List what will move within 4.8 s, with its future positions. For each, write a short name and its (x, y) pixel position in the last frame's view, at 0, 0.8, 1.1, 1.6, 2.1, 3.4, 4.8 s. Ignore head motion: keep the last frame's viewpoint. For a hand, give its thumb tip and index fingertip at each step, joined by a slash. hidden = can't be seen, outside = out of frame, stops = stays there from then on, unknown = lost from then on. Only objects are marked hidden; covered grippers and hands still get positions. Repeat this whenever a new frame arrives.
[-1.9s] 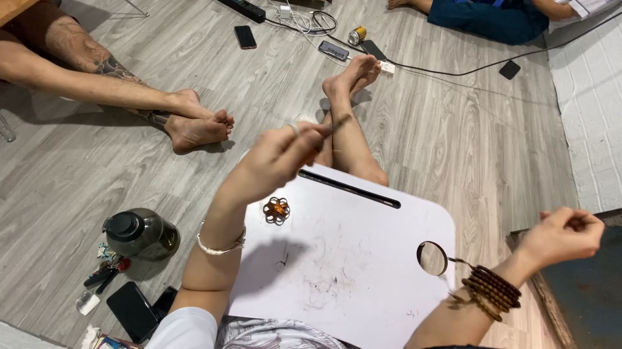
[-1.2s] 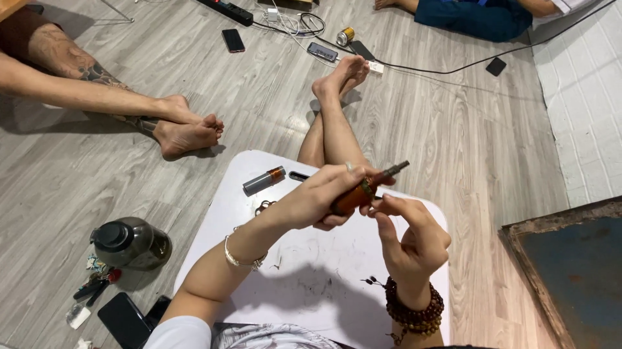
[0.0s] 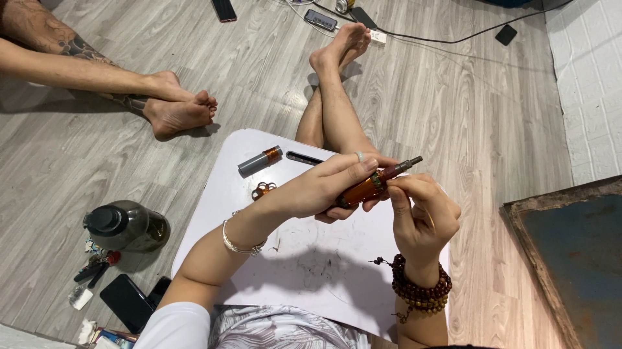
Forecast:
orange cylindrical metal part with dark shaft: (369, 187) (364, 177) (367, 178) (366, 177) (362, 164) (320, 112) (365, 171)
left hand: (367, 158)/(399, 165) (361, 150)/(391, 147) (364, 153)/(392, 147) (367, 153)/(393, 145) (358, 143)/(380, 128) (312, 95)/(318, 64) (375, 177)/(391, 131)
right hand: (394, 183)/(392, 183) (355, 197)/(362, 195) (359, 190)/(356, 197) (352, 195)/(358, 202) (349, 199)/(351, 195) (435, 233)/(435, 237) (370, 181)/(376, 181)

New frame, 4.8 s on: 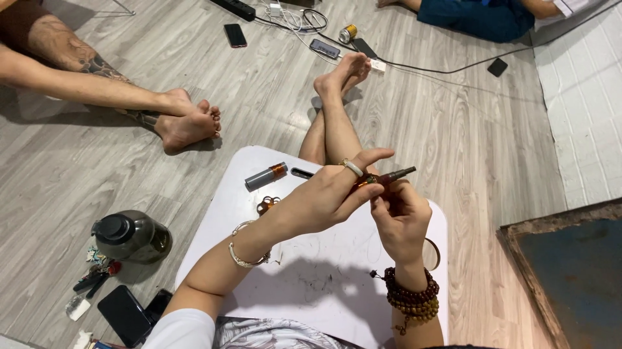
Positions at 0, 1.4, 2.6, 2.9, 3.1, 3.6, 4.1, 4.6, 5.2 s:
orange cylindrical metal part with dark shaft: (369, 182) (349, 165) (335, 160) (337, 162) (292, 135) (361, 179) (375, 198) (378, 200) (378, 203)
thin copper wire: hidden (391, 164) (422, 181) (418, 178) (412, 179) (380, 184) (394, 198) (400, 200) (422, 250)
left hand: (379, 188)/(393, 146) (353, 170)/(361, 138) (338, 144)/(349, 122) (336, 143)/(352, 124) (282, 111)/(303, 86) (354, 147)/(385, 140) (376, 170)/(400, 176) (378, 189)/(396, 184) (384, 186)/(403, 185)
right hand: (372, 194)/(377, 194) (429, 164)/(434, 165) (508, 194)/(507, 200) (515, 198)/(511, 202) (519, 216)/(519, 215) (368, 197)/(383, 176) (390, 202)/(398, 196) (405, 200)/(409, 198) (404, 197)/(406, 195)

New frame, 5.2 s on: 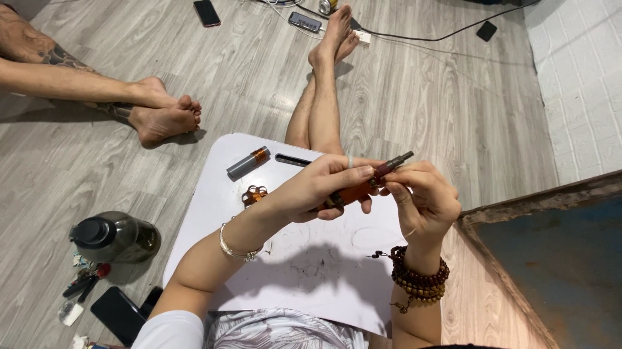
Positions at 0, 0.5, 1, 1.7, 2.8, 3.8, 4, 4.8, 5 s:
orange cylindrical metal part with dark shaft: (362, 187) (353, 177) (350, 179) (356, 180) (355, 192) (337, 150) (325, 135) (278, 100) (262, 92)
thin copper wire: (408, 233) (363, 136) (343, 158) (314, 190) hidden hidden hidden (382, 187) (317, 122)
left hand: (366, 169)/(387, 165) (354, 155)/(380, 151) (349, 157)/(377, 144) (354, 152)/(377, 138) (368, 176)/(380, 163) (345, 146)/(352, 152) (327, 126)/(330, 101) (266, 86)/(267, 54) (248, 74)/(246, 42)
right hand: (387, 179)/(390, 176) outside (596, 183)/outside (376, 195)/(381, 192) (356, 211)/(359, 208) (343, 205)/(353, 213) (341, 189)/(351, 200) (446, 248)/(432, 248) (519, 288)/(495, 275)

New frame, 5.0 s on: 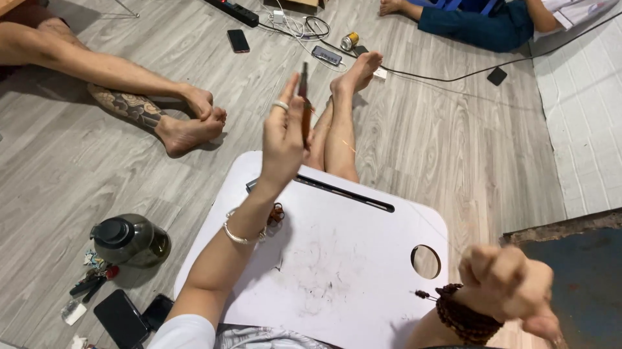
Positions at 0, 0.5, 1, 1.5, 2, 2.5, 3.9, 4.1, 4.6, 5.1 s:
orange cylindrical metal part with dark shaft: (306, 116) (279, 116) (370, 191) (374, 196) (368, 194) (353, 187) (273, 121) (275, 127) (352, 178) (353, 189)
thin copper wire: (350, 148) (357, 181) (364, 212) (371, 242) hidden hidden (345, 153) (351, 161) (370, 188) (366, 194)
left hand: (299, 100)/(298, 73) (309, 115)/(288, 73) (379, 201)/(400, 167) (380, 225)/(405, 173) (374, 214)/(396, 171) (367, 208)/(383, 160) (301, 117)/(286, 78) (304, 123)/(292, 83) (363, 187)/(381, 155) (363, 205)/(383, 164)
right hand: (535, 325)/(510, 313) (474, 210)/(477, 205) (385, 198)/(387, 175) (380, 205)/(382, 199) (389, 196)/(388, 196) (411, 181)/(411, 183) (404, 195)/(405, 195) (400, 200)/(402, 195) (373, 192)/(373, 185) (373, 201)/(371, 196)

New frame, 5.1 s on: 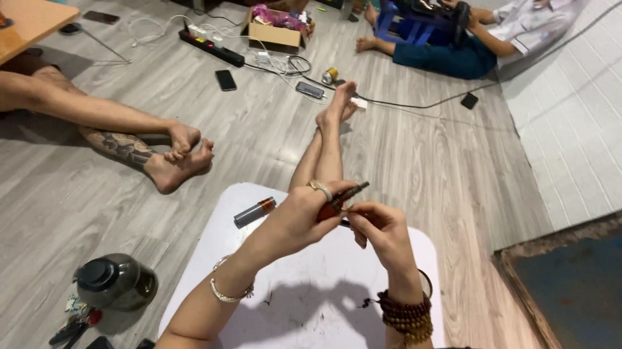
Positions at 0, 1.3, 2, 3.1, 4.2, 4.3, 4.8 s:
orange cylindrical metal part with dark shaft: (329, 208) (329, 210) (320, 200) (246, 159) (218, 136) (260, 158) (329, 205)
thin copper wire: (345, 211) hidden hidden (322, 187) hidden hidden (341, 265)
left hand: (341, 223)/(355, 182) (343, 252)/(344, 187) (331, 213)/(338, 186) (264, 173)/(265, 141) (243, 149)/(243, 119) (282, 174)/(286, 143) (347, 217)/(358, 181)
right hand: (352, 218)/(350, 214) (332, 220)/(336, 218) (376, 196)/(377, 195) (406, 199)/(407, 202) (468, 220)/(472, 220) (468, 202)/(472, 202) (353, 229)/(355, 216)

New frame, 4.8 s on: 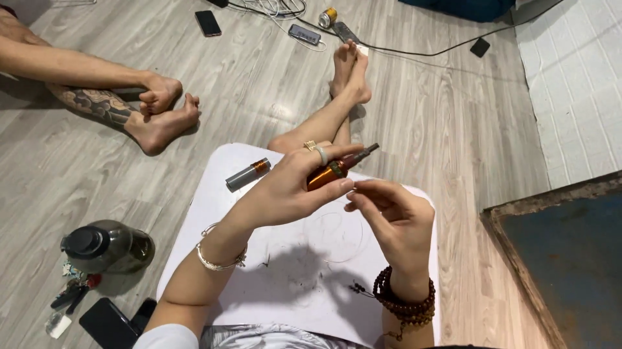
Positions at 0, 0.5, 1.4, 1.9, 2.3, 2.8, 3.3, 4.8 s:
orange cylindrical metal part with dark shaft: (329, 174) (344, 197) (349, 203) (346, 201) (333, 195) (336, 187) (344, 179) (339, 180)
thin copper wire: (342, 238) (349, 231) (362, 233) (358, 231) (355, 231) (420, 179) (377, 212) (339, 201)
left hand: (350, 188)/(362, 149) (345, 181)/(375, 168) (353, 183)/(378, 168) (349, 180)/(372, 166) (342, 182)/(367, 165) (343, 171)/(363, 157) (327, 169)/(337, 185) (342, 160)/(360, 142)
right hand: (355, 200)/(357, 186) (376, 189)/(372, 188) (371, 200)/(371, 200) (364, 201)/(366, 197) (363, 199)/(368, 192) (515, 180)/(517, 174) (376, 233)/(381, 232) (348, 206)/(347, 199)

